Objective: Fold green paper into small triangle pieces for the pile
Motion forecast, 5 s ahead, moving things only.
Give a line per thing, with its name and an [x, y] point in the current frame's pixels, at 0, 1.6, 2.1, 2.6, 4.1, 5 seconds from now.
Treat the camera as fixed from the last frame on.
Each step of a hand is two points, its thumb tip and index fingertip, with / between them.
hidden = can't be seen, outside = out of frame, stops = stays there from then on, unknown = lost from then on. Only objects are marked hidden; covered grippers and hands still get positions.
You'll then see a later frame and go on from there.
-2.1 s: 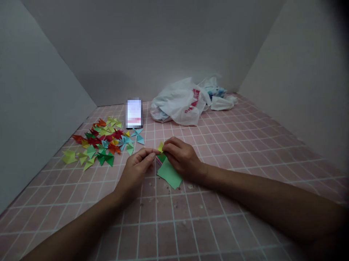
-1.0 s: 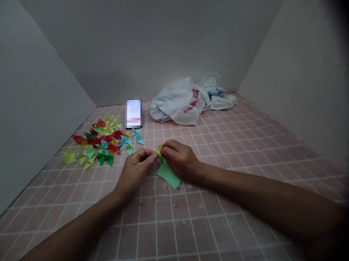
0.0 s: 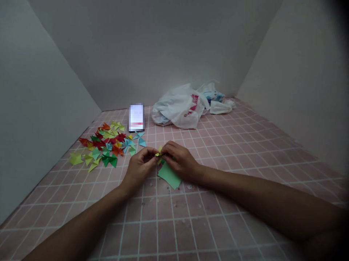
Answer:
yellow origami butterfly: [159, 154] [115, 125] [121, 117] hidden [123, 121] [122, 164]
left hand: [161, 157]/[158, 155] [115, 123]/[113, 121] [122, 117]/[118, 114] [123, 114]/[120, 111] [127, 121]/[124, 119] [122, 162]/[123, 164]
right hand: [163, 156]/[162, 159] [164, 150]/[162, 151] [163, 153]/[162, 155] [163, 152]/[162, 155] [190, 149]/[189, 153] [189, 152]/[189, 156]

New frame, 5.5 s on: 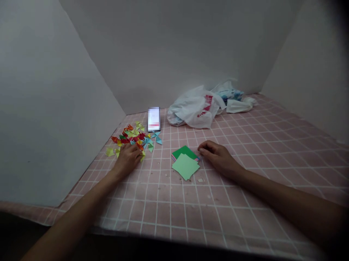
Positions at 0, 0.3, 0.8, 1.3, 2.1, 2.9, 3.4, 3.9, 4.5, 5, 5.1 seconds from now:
left hand: [142, 154]/[141, 158] [141, 154]/[140, 157] [190, 183]/[187, 167] [189, 174]/[188, 163] [140, 158]/[143, 158] [142, 156]/[144, 156] [141, 155]/[145, 156] [141, 154]/[143, 158] [145, 157]/[144, 158] [143, 157]/[144, 158] [141, 154]/[144, 158]
right hand: [200, 149]/[200, 153] [200, 149]/[200, 153] [190, 176]/[187, 166] [194, 176]/[187, 164] [169, 159]/[166, 160] [149, 155]/[149, 158] stops

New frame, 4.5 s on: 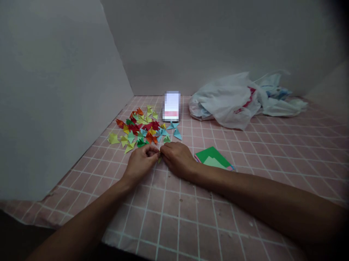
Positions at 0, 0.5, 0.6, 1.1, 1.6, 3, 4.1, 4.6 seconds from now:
left hand: [160, 153]/[159, 154] [159, 153]/[158, 154] [158, 150]/[159, 154] [159, 152]/[159, 152] [158, 149]/[156, 154] [156, 145]/[156, 151] [150, 141]/[150, 142] [134, 136]/[137, 135]
right hand: [163, 154]/[163, 156] [164, 154]/[163, 156] [164, 153]/[163, 156] [165, 151]/[163, 156] [164, 152]/[163, 156] [163, 150]/[163, 155] [162, 148]/[162, 152] [176, 126]/[175, 130]

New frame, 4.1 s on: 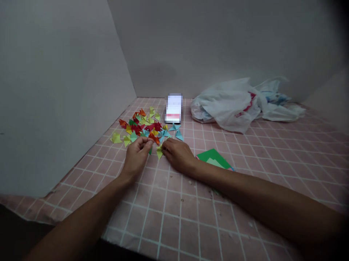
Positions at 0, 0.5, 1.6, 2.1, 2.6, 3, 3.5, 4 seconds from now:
light green paper square: [215, 166] [215, 166] [215, 166] [219, 170] [221, 179] [222, 175] [219, 171] [255, 139]
left hand: [154, 141]/[153, 143] [138, 135]/[141, 135] [223, 191]/[228, 172] [216, 172]/[228, 170] [225, 174]/[215, 182] [222, 170]/[215, 178] [215, 164]/[209, 160] [216, 166]/[212, 161]
right hand: [164, 149]/[164, 153] [179, 127]/[178, 131] [230, 181]/[217, 174] [247, 173]/[237, 174] [242, 181]/[239, 182] [240, 171]/[244, 178] [248, 169]/[258, 184] [289, 158]/[282, 159]

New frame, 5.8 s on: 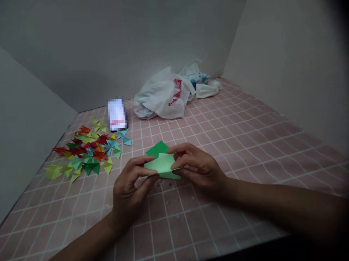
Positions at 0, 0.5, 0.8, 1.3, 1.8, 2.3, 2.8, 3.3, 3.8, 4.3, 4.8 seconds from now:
light green paper square: [162, 166] [164, 173] [167, 177] [161, 174] [164, 173] [165, 173] [165, 174] [165, 174] [166, 175] [167, 181] [162, 175]
left hand: [153, 174]/[157, 175] [156, 172]/[152, 182] [160, 174]/[156, 182] [144, 175]/[156, 173] [158, 173]/[158, 172] [157, 169]/[156, 169] [156, 172]/[156, 172] [154, 173]/[156, 172] [157, 171]/[156, 177] [166, 174]/[166, 177] [160, 169]/[159, 178]
right hand: [174, 170]/[173, 174] [171, 165]/[177, 169] [170, 173]/[177, 175] [175, 149]/[177, 173] [169, 170]/[176, 173] [173, 167]/[168, 165] [175, 171]/[171, 170] [178, 171]/[173, 171] [179, 173]/[174, 175] [182, 175]/[177, 183] [171, 163]/[176, 175]

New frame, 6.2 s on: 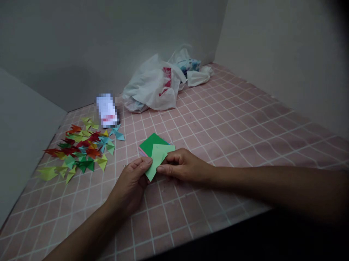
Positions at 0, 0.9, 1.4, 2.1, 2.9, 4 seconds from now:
left hand: [155, 159]/[155, 165] [157, 166]/[154, 169] [156, 165]/[152, 165] [154, 165]/[149, 168] [149, 162]/[147, 157] [144, 159]/[144, 163]
right hand: [156, 171]/[166, 176] [164, 167]/[168, 174] [166, 161]/[160, 161] [163, 162]/[162, 165] [165, 159]/[168, 166] [167, 158]/[167, 157]

